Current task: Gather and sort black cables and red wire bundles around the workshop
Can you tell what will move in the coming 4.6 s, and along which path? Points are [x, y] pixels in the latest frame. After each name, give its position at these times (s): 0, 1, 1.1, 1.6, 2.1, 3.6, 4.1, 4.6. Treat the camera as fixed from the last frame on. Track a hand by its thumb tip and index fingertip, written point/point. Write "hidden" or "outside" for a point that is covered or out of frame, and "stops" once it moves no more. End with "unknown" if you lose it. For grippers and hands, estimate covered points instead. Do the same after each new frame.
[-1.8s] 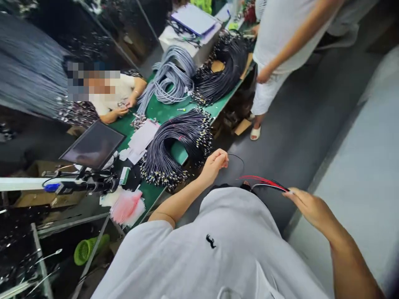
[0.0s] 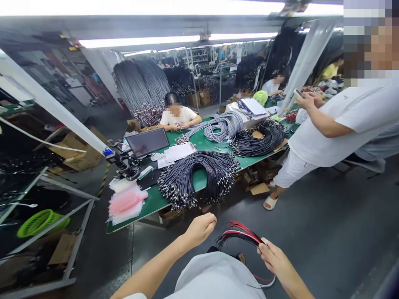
red, black and white wire bundle: [249, 236] [234, 212] [236, 213] [230, 209] [228, 211] outside outside outside
left hand: [212, 225]/[214, 229] [217, 212]/[217, 221] [236, 222]/[232, 227] [229, 206]/[230, 219] [231, 218]/[233, 231] outside outside unknown
right hand: [259, 241]/[257, 249] [244, 218]/[247, 224] [241, 220]/[244, 225] [246, 194]/[245, 200] [225, 209]/[223, 217] outside outside outside

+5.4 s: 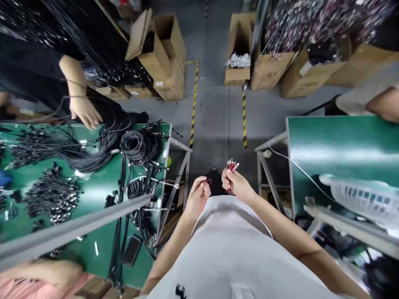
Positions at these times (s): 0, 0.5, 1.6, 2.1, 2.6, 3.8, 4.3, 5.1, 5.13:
red, black and white wire bundle: [231, 173] [214, 71] outside outside outside outside outside outside outside
left hand: [205, 183]/[205, 180] [216, 78]/[219, 83] outside outside outside outside outside outside outside
right hand: [225, 168]/[227, 176] [213, 52]/[214, 69] outside outside outside outside outside outside outside

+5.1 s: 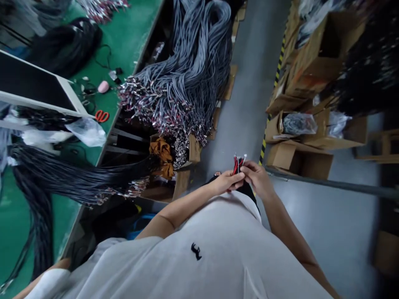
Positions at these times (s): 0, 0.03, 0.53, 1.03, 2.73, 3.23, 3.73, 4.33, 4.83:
red, black and white wire bundle: [237, 170] [237, 165] [236, 79] [202, 50] hidden [130, 62] [220, 67] [232, 144] [222, 291]
left hand: [244, 175]/[244, 183] [245, 168]/[246, 178] [241, 66]/[246, 79] [188, 44]/[194, 48] unknown
right hand: [239, 168]/[238, 169] [239, 163]/[239, 165] [238, 73]/[235, 83] [231, 58]/[232, 69] [167, 64]/[167, 66] [168, 53]/[169, 58] [211, 62]/[216, 66] [215, 130]/[217, 132] [191, 265]/[190, 259]

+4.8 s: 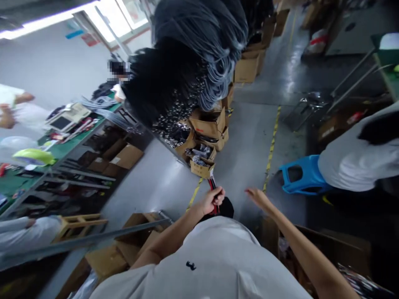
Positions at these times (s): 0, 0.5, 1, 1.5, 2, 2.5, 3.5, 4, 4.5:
red, black and white wire bundle: [214, 194] [283, 92] [302, 46] [331, 15] outside outside outside outside hidden
left hand: [223, 186]/[221, 195] [293, 87]/[290, 99] [310, 43]/[307, 51] [338, 11]/[334, 20] outside outside outside unknown
right hand: [244, 192]/[246, 194] [292, 105]/[283, 111] [313, 44]/[304, 54] [339, 11]/[336, 16] outside outside outside outside unknown

